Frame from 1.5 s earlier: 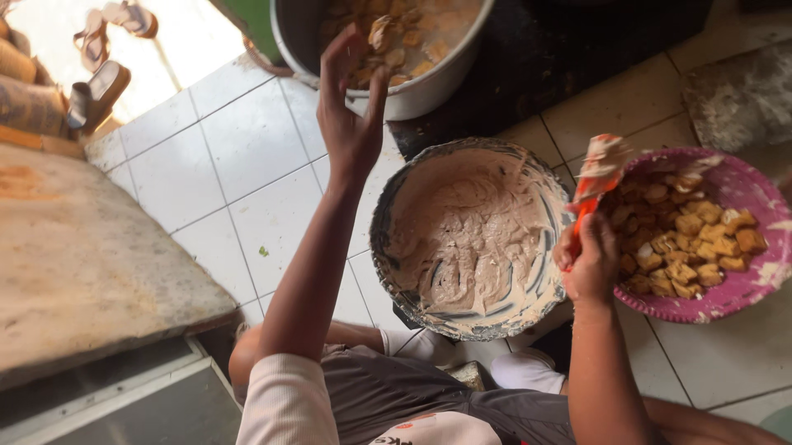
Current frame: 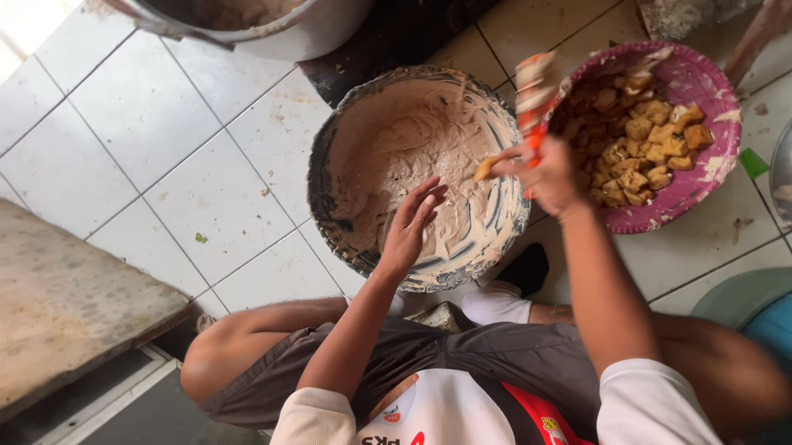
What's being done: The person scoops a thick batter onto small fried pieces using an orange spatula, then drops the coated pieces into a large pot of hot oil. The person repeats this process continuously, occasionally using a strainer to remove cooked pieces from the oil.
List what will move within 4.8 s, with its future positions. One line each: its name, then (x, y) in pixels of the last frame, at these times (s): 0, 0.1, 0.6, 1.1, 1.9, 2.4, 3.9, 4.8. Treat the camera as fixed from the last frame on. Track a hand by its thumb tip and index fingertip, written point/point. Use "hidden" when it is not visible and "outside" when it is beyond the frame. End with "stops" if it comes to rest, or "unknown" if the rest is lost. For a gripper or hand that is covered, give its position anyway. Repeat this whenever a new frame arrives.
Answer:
orange spatula: (533, 117) (468, 142) (450, 176) (436, 145) (439, 151) (430, 174) (421, 163) (692, 123)
fried tofu piece: (485, 168) (440, 192) (404, 218) (402, 197) (409, 200) (375, 160) (359, 167) hidden
left hand: (430, 203)/(436, 185) (430, 201)/(440, 186) (397, 216)/(411, 210) (390, 198)/(402, 192) (392, 193)/(406, 199) (377, 159)/(388, 154) (373, 178)/(361, 158) (425, 210)/(423, 194)
right hand: (501, 165)/(523, 163) (451, 196)/(453, 183) (451, 174)/(445, 173) (440, 168)/(440, 173) (428, 198)/(431, 196) (447, 182)/(428, 201) (449, 179)/(429, 197) (641, 149)/(651, 147)

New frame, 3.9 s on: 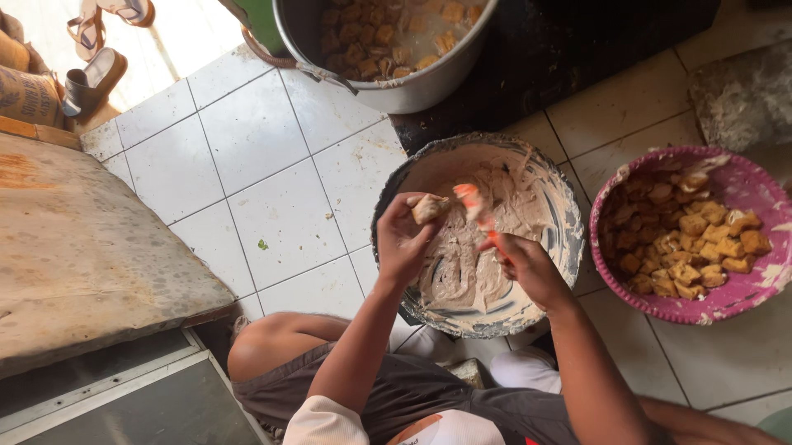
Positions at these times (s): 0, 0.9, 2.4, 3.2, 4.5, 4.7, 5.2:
orange spatula: (480, 216) (745, 228) (513, 217) (507, 225) (487, 223) (484, 227) (473, 235)
fried tofu piece: hidden hidden (477, 254) (454, 262) (448, 216) (442, 217) (430, 210)
left hand: (439, 220)/(432, 202) (471, 263)/(471, 248) (479, 258)/(471, 251) (444, 258)/(447, 261) (454, 234)/(442, 203) (452, 227)/(446, 208) (432, 223)/(430, 205)
right hand: (504, 234)/(481, 248) (691, 244)/(702, 243) (484, 259)/(492, 243) (503, 224)/(499, 224) (498, 239)/(507, 229) (498, 244)/(507, 235) (493, 255)/(500, 245)

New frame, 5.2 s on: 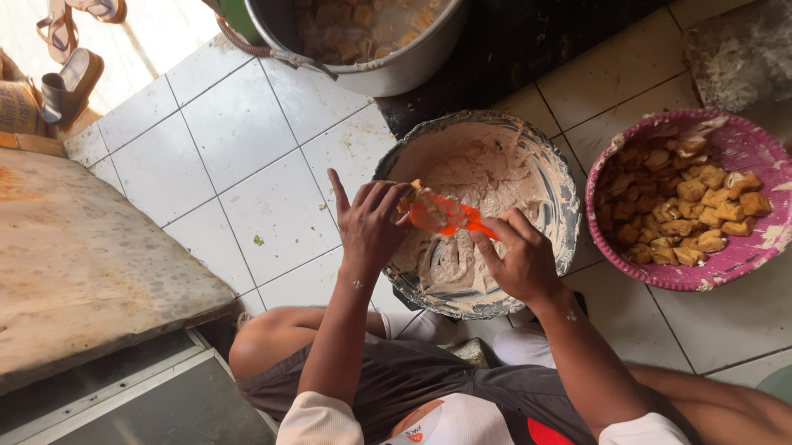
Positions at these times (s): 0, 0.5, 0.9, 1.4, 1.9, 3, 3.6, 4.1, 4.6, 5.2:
orange spatula: (455, 216) (509, 190) (654, 161) (699, 204) (693, 169) (496, 205) (500, 211) (512, 204) (592, 169) (729, 177)
fried tofu piece: (410, 194) (423, 173) hidden hidden hidden hidden hidden hidden hidden hidden
fried tofu piece: hidden hidden hidden hidden (637, 186) (472, 202) (467, 215) (454, 202) (388, 76) hidden
left hand: (413, 207)/(409, 189) (433, 178)/(426, 174) (420, 124)/(406, 96) (455, 236)/(453, 225) (490, 238)/(493, 224) (473, 207)/(471, 210) (477, 233)/(469, 195) (471, 211)/(461, 194) (417, 83)/(359, 31) (475, 245)/(475, 234)
right hand: (477, 236)/(484, 225) (524, 206)/(501, 220) (649, 172)/(635, 176) (656, 229)/(673, 229) (635, 191)/(663, 199) (511, 224)/(489, 235) (506, 229)/(511, 221) (516, 227)/(529, 219) (597, 195)/(574, 201) (685, 205)/(688, 201)

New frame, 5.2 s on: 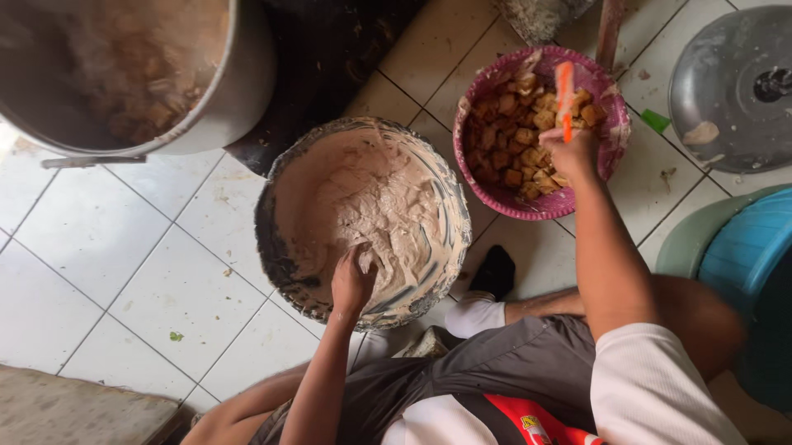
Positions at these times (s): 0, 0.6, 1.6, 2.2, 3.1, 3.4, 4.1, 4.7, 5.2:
orange spatula: (566, 103) (506, 93) (373, 213) (319, 210) (342, 235) (346, 231) (362, 223) (388, 197) (550, 107)
fried tofu piece: hidden (479, 134) (315, 266) (317, 253) (297, 244) (298, 245) (284, 247) (278, 199) hidden
left hand: (374, 258)/(370, 246) (426, 231)/(417, 207) (309, 267)/(321, 261) (318, 252)/(317, 255) (300, 244)/(293, 238) (304, 265)/(275, 231) (291, 258)/(268, 240) (279, 205)/(291, 198) (297, 226)/(282, 206)
right hand: (542, 140)/(543, 135) (492, 127)/(494, 135) (376, 215)/(370, 218) (339, 234)/(336, 228) (366, 247)/(361, 248) (365, 243)/(365, 229) (382, 240)/(382, 221) (409, 214)/(392, 224) (527, 131)/(535, 135)

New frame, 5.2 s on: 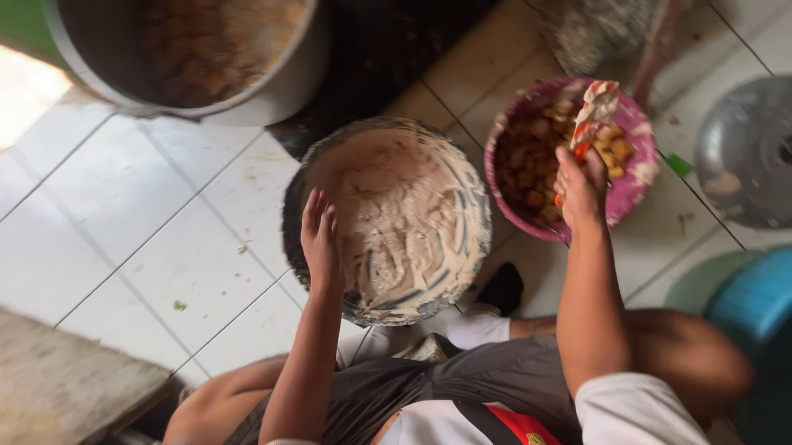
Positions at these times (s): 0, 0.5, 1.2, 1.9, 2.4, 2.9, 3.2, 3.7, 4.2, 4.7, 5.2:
orange spatula: (585, 130) (530, 169) (424, 187) (416, 206) (400, 207) (409, 214) (425, 192) (386, 228) (395, 205) (497, 146) (555, 159)
fried tofu piece: hidden hidden (389, 233) (373, 221) (390, 228) (359, 219) (335, 218) (342, 222) (350, 226) (223, 39) hidden
left hand: (327, 210)/(314, 190) (378, 250)/(372, 232) (400, 230)/(399, 227) (379, 217)/(379, 220) (399, 233)/(383, 208) (375, 228)/(365, 210) (345, 222)/(334, 204) (345, 232)/(342, 210) (375, 231)/(356, 216) (277, 107)/(216, 63) (402, 262)/(391, 233)
right hand: (560, 150)/(567, 155) (529, 193)/(535, 184) (412, 242)/(412, 222) (427, 220)/(425, 230) (417, 224)/(410, 218) (421, 229)/(426, 213) (439, 212)/(441, 199) (409, 243)/(411, 227) (419, 225)/(408, 234) (499, 169)/(479, 173) (548, 198)/(548, 188)

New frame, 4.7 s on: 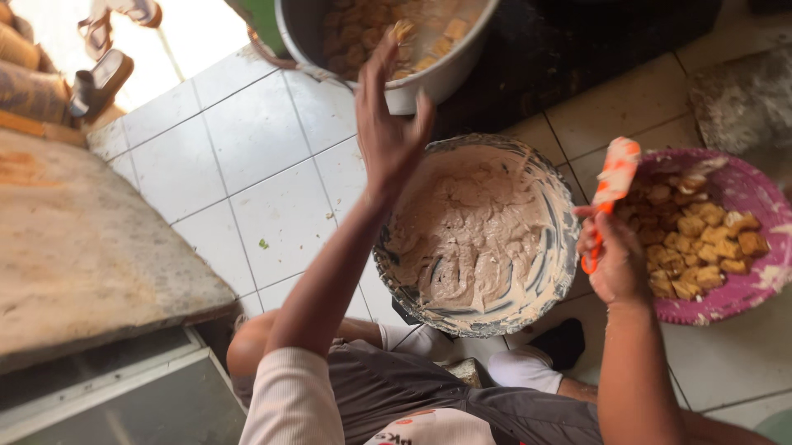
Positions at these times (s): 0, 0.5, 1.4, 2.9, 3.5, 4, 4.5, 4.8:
orange spatula: (609, 192) (660, 228) (514, 207) (485, 211) (470, 235) (473, 231) (478, 229) (461, 229)
fried tofu piece: hidden hidden hidden (462, 238) (426, 225) (441, 222) (415, 214) (419, 218)
left hand: (420, 98)/(388, 50) (467, 275)/(466, 245) (461, 244)/(476, 242) (460, 243)/(464, 246) (430, 225)/(434, 228) (444, 244)/(438, 216) (416, 225)/(412, 203) (424, 230)/(417, 212)
right hand: (604, 214)/(580, 213) (638, 266)/(641, 256) (503, 236)/(502, 230) (469, 242)/(470, 238) (479, 243)/(465, 257) (480, 245)/(487, 238) (490, 244)/(497, 236) (481, 246)/(485, 239)

